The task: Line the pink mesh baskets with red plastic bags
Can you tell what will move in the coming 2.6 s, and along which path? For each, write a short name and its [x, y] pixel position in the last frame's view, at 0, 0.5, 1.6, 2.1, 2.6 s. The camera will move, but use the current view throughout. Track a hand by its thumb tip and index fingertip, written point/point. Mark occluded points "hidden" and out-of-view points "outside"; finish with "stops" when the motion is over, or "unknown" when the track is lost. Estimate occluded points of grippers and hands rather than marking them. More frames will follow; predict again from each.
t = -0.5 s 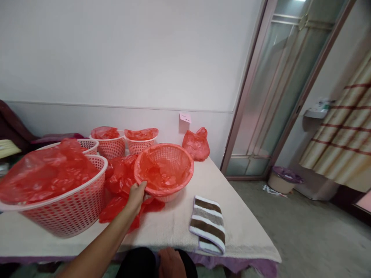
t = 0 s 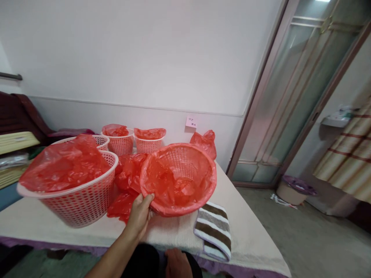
pink mesh basket lined with red bag: [179, 179] [174, 203] [173, 213] [172, 215] [173, 218]
left hand: [157, 191]/[157, 190] [147, 208]/[147, 204] [143, 225]/[144, 224] [142, 230]/[142, 224] [144, 238]/[142, 233]
right hand: [173, 263]/[166, 259] [162, 256]/[165, 245] [164, 255]/[167, 244] [183, 255]/[180, 259] [219, 249]/[214, 244]

